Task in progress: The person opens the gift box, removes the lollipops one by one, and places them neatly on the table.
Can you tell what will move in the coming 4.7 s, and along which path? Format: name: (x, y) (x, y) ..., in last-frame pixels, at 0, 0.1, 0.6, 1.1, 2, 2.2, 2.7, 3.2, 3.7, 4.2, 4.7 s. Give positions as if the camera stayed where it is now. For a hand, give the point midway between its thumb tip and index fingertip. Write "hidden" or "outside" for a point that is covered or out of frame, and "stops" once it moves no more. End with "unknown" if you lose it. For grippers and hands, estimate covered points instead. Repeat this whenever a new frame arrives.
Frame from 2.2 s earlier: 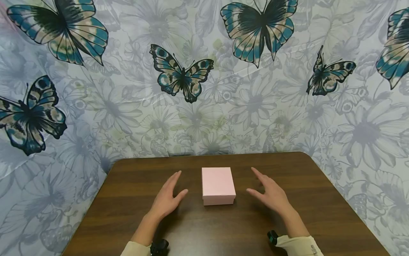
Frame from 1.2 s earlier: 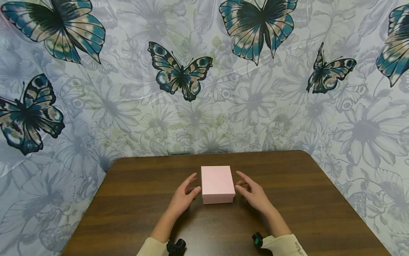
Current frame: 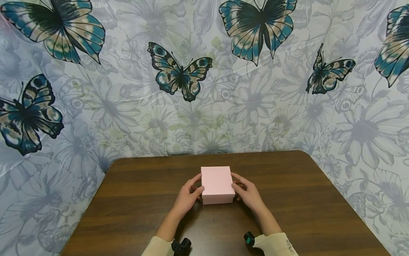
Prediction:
left hand: (203, 182) (203, 182) (202, 181) (203, 179) (200, 176) (199, 176) (196, 177) (200, 183) (197, 185) (198, 185) (189, 180)

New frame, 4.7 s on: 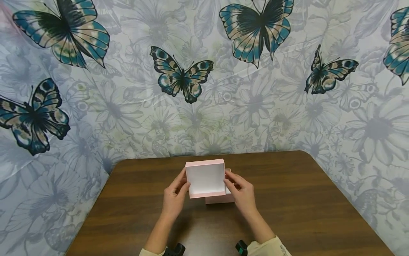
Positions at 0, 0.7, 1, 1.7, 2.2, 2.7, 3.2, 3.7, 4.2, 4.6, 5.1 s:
pink gift box lid: (206, 178) (189, 182) (180, 183) (174, 189) stops
left hand: (187, 177) (170, 177) (161, 179) (156, 185) (157, 187) (157, 189) (159, 192) (160, 192) (160, 192) (157, 189) (158, 180)
right hand: (225, 177) (206, 184) (195, 189) (187, 197) (185, 196) (186, 198) (187, 198) (187, 197) (186, 198) (186, 199) (188, 195)

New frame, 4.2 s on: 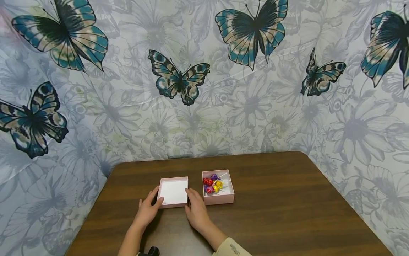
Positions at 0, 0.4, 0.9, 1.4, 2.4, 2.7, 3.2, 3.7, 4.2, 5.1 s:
left hand: (159, 193) (156, 191) (156, 181) (172, 177) (195, 176) (197, 178) (199, 178) (200, 178) (202, 178) (203, 180)
right hand: (185, 199) (184, 200) (187, 195) (201, 184) (236, 170) (237, 172) (236, 176) (235, 178) (230, 178) (227, 181)

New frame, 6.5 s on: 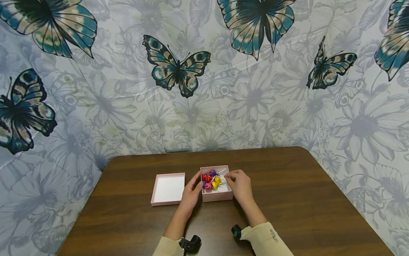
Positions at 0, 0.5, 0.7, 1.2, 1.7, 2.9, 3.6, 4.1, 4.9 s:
yellow lollipop: (219, 180) (219, 180) (220, 179) (219, 178) (222, 177) (241, 167) (250, 167) (253, 168) (248, 171)
right hand: (226, 179) (225, 179) (225, 179) (227, 178) (231, 177) (250, 171) (257, 172) (257, 171) (256, 177)

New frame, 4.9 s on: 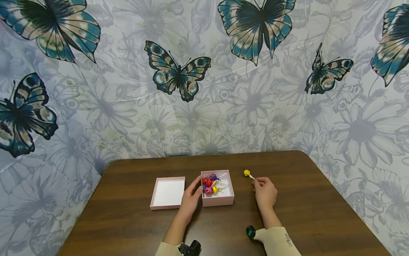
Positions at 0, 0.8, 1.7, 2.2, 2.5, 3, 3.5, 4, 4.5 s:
right hand: (256, 181) (254, 182) (252, 183) (252, 184) (251, 183) (251, 183) (252, 183) (252, 181) (249, 175)

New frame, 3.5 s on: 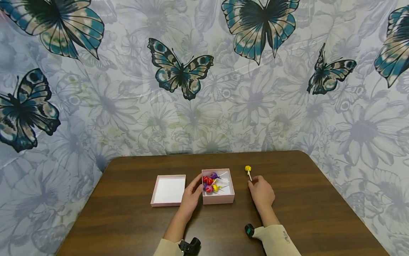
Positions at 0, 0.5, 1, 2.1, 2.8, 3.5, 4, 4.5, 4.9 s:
right hand: (252, 183) (253, 181) (250, 174) (222, 180) (217, 180) (208, 187) stops

